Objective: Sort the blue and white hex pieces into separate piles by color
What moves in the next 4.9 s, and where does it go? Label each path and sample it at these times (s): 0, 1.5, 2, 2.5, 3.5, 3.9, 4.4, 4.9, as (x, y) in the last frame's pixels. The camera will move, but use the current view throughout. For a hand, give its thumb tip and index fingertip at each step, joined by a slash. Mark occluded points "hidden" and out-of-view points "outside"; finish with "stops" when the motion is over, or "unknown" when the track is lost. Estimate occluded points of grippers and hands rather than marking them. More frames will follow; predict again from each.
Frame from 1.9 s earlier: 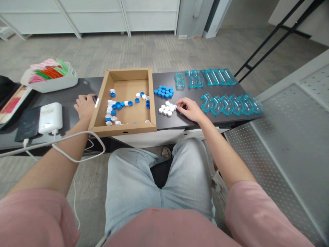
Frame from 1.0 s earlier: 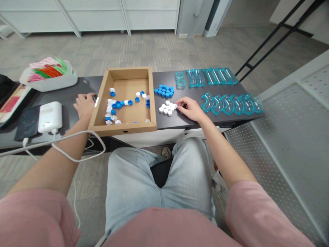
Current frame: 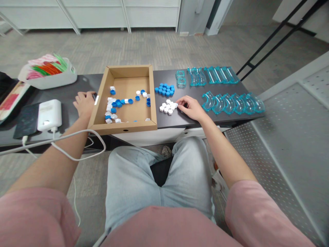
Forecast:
blue hex piece: (137, 98) (137, 98) (137, 98) (137, 98) (137, 99) (142, 93) (180, 93) hidden
right hand: (177, 107)/(176, 105) (178, 107)/(176, 105) (178, 107)/(176, 104) (178, 107)/(179, 107) (140, 101)/(135, 98) (139, 97)/(137, 92) (177, 94)/(182, 93) (161, 91)/(163, 82)

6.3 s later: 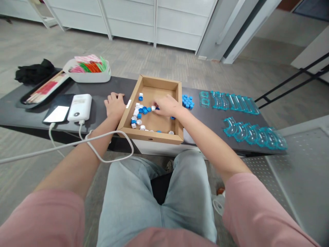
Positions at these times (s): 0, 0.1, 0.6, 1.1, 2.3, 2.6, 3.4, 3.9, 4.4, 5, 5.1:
blue hex piece: (157, 108) (160, 105) (206, 96) (194, 106) (190, 106) stops
right hand: (155, 110)/(152, 107) (157, 108)/(153, 102) (203, 94)/(201, 92) (194, 107)/(196, 107) (193, 108)/(194, 107) stops

